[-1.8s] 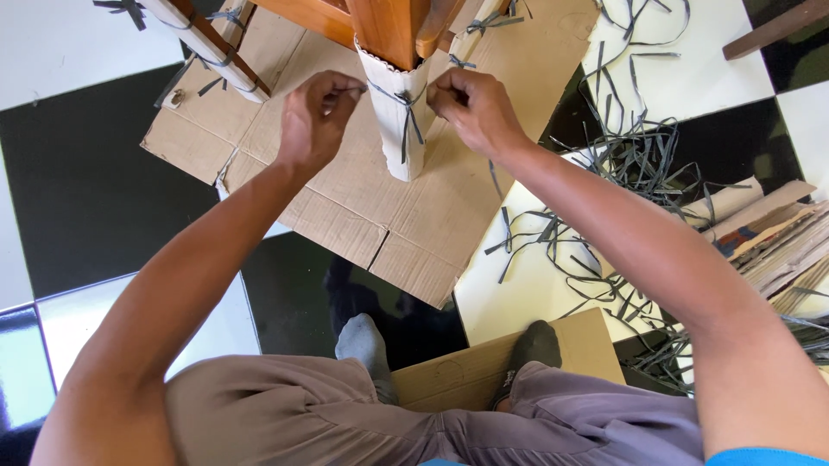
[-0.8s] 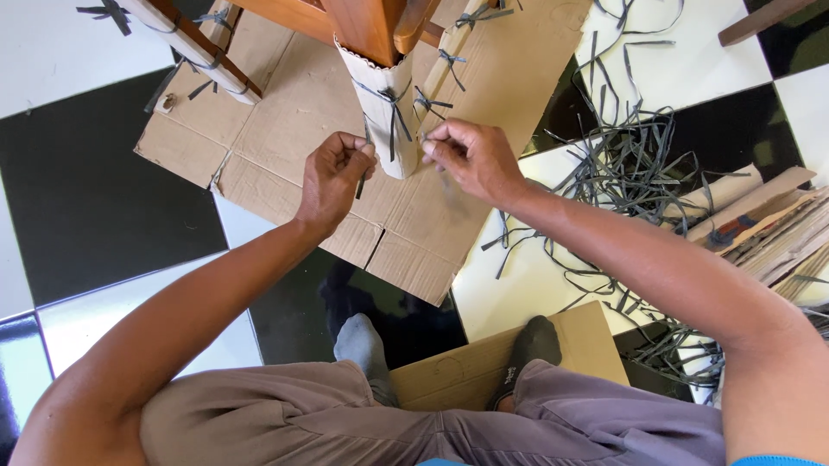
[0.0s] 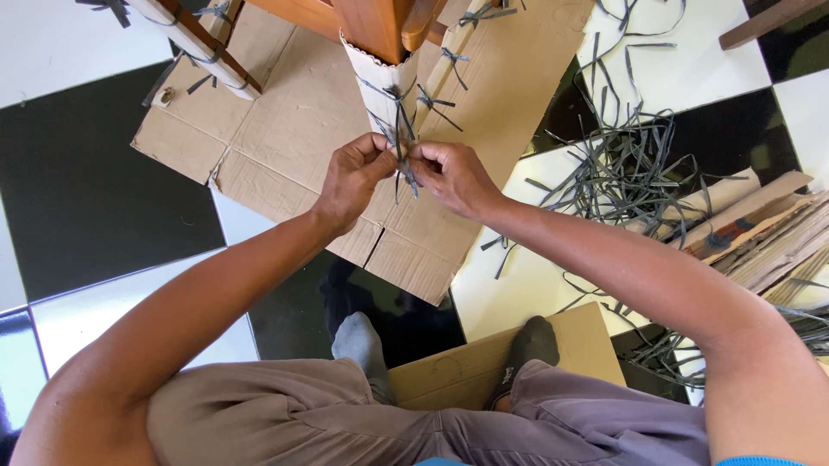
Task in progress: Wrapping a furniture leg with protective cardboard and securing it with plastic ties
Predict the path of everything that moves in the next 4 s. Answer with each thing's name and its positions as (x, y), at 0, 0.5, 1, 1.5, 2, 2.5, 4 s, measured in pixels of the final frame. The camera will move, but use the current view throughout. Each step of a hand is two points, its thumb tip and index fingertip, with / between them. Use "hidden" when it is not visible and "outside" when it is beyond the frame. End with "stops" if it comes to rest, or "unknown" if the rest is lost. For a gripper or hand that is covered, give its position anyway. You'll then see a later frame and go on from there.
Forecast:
dark grey plastic tie: (399, 158) (395, 157) (398, 148) (391, 139) (388, 139) (391, 130) (395, 123)
left hand: (404, 148)/(399, 154) (403, 152)/(397, 155) (400, 154)/(396, 153) (387, 141)/(386, 142) (389, 139)/(389, 144) (392, 142)/(392, 137) (366, 126)/(359, 136)
right hand: (408, 165)/(409, 174) (414, 167)/(411, 148) (421, 161)/(418, 152) (417, 151)/(413, 145) (408, 145)/(405, 144) (412, 139)/(404, 136) (434, 110)/(445, 117)

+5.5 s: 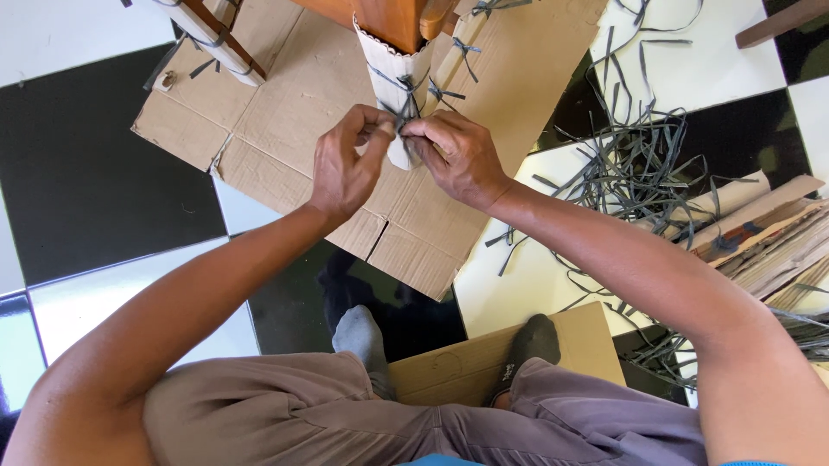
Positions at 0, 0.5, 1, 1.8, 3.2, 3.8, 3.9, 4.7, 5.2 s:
left hand: (388, 123)/(390, 130) (393, 127)/(392, 134) (390, 121)/(394, 128) (404, 147)/(402, 127) (400, 126)/(402, 130) (398, 139)/(399, 143) (395, 139)/(399, 142) (404, 129)/(407, 118) (398, 115)/(401, 110)
right hand: (412, 136)/(404, 136) (413, 139)/(401, 136) (414, 135)/(404, 126) (418, 137)/(399, 131) (406, 132)/(410, 128) (412, 138)/(409, 120) (411, 137)/(408, 121) (417, 128)/(410, 130) (412, 133)/(409, 132)

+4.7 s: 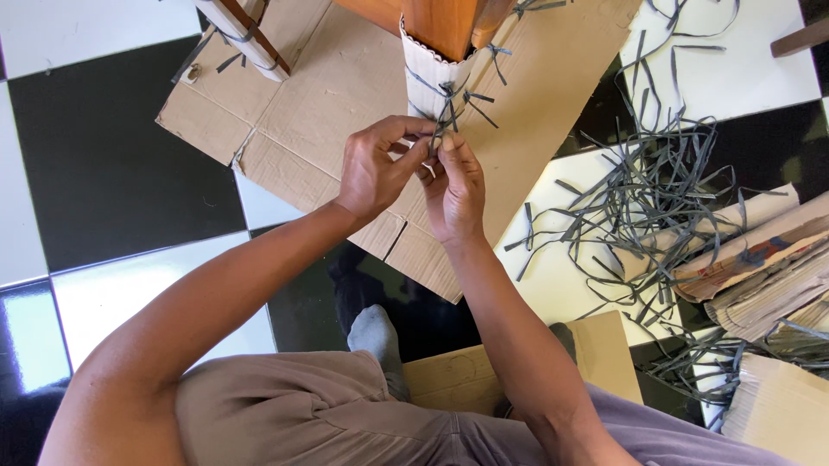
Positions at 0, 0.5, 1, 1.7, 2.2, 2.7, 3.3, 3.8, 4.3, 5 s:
dark grey plastic tie: hidden hidden hidden hidden hidden hidden (495, 215) (490, 172) (473, 167) (479, 186)
left hand: (433, 140)/(436, 128) (428, 126)/(431, 121) (425, 107)/(424, 115) (427, 135)/(427, 136) (430, 190)/(432, 187) (452, 216)/(453, 214) (467, 218)/(470, 206) (471, 211)/(473, 212) (450, 181)/(455, 175) (431, 198)/(427, 206)
right hand: (445, 139)/(438, 140) (440, 143)/(436, 141) (433, 148)/(432, 152) (436, 169)/(433, 174) (441, 186)/(438, 190) (487, 201)/(488, 200) (501, 209)/(509, 209) (500, 170)/(504, 180) (492, 162)/(493, 173) (529, 153)/(542, 151)

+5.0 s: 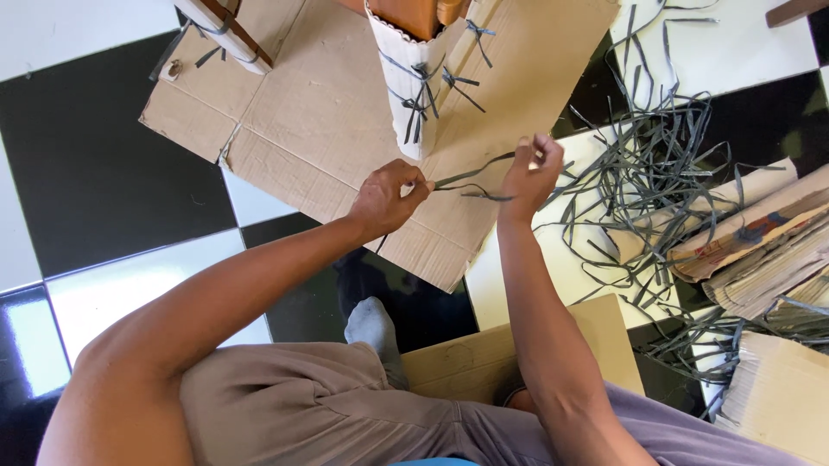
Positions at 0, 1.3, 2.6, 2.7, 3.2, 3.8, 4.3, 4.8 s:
dark grey plastic tie: (473, 172) (433, 172) (431, 174) (431, 174) (431, 170) (418, 168) (435, 151) (517, 112)
left hand: (425, 185)/(421, 194) (414, 172)/(409, 178) (420, 169)/(415, 185) (419, 170)/(415, 185) (417, 169)/(414, 176) (417, 177)/(420, 168) (403, 174)/(401, 169) (324, 184)/(323, 179)
right hand: (522, 136)/(535, 134) (444, 172)/(450, 176) (433, 187)/(431, 169) (433, 188)/(431, 170) (435, 178)/(433, 168) (432, 175)/(425, 172) (481, 142)/(473, 145) (560, 131)/(557, 137)

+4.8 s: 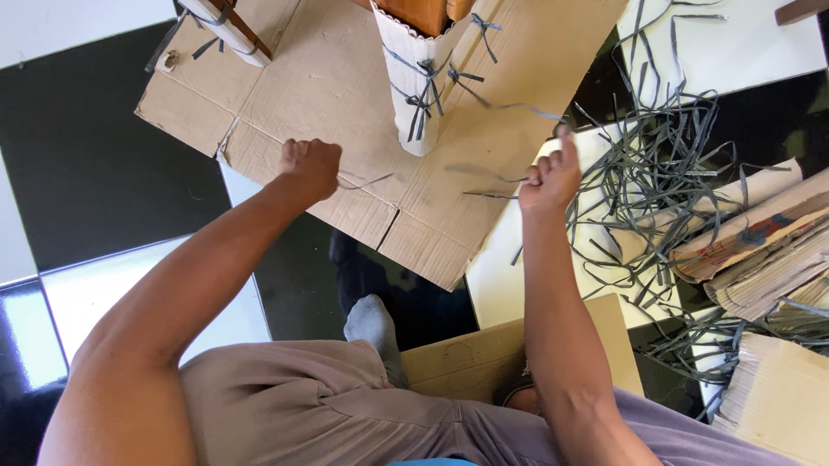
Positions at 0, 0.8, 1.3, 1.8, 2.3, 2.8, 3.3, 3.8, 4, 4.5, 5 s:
dark grey plastic tie: (525, 107) (470, 72) (460, 97) (462, 101) (449, 115) (413, 161) (418, 156) (415, 147) stops
thin grey plastic strip: (486, 173) (428, 195) stops
left hand: (327, 177)/(326, 173) (381, 103)/(382, 62) (401, 95)/(405, 86) (394, 99)/(389, 101) (386, 151)/(391, 145) (414, 154)/(412, 157) (416, 167)/(413, 168) (414, 176)/(416, 173) (416, 168)/(418, 156) stops
right hand: (568, 128)/(565, 133) (479, 79)/(472, 72) (447, 106)/(436, 98) (461, 109)/(459, 103) (463, 144)/(459, 144) (411, 176)/(407, 177) (433, 166)/(428, 174) (411, 148)/(417, 149) (407, 143)/(418, 148) (413, 153)/(414, 153) (427, 161)/(416, 146)

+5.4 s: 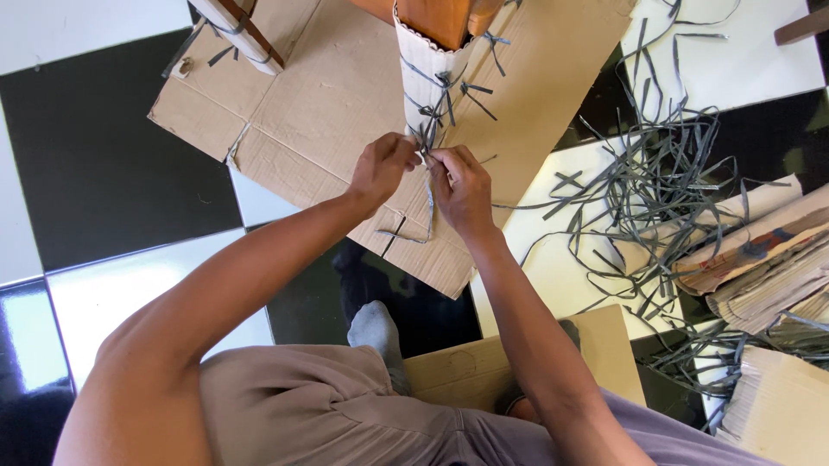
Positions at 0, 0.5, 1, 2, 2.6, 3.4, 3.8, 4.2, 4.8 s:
dark grey plastic tie: (422, 148) (422, 147) (421, 153) (433, 140) (439, 136) (429, 156) (430, 157) (428, 155) (428, 145)
left hand: (410, 141)/(419, 154) (422, 158)/(421, 157) (415, 162)/(415, 156) (395, 146)/(395, 146) (397, 150)/(396, 151) (426, 179)/(424, 176) (422, 176)/(427, 172) (422, 177)/(424, 173) (424, 153)/(426, 156)
right hand: (430, 158)/(425, 160) (433, 160)/(430, 160) (437, 165)/(428, 156) (469, 137)/(471, 143) (480, 137)/(478, 145) (440, 163)/(436, 160) (436, 157)/(434, 157) (437, 156)/(428, 148) (437, 154)/(431, 150)

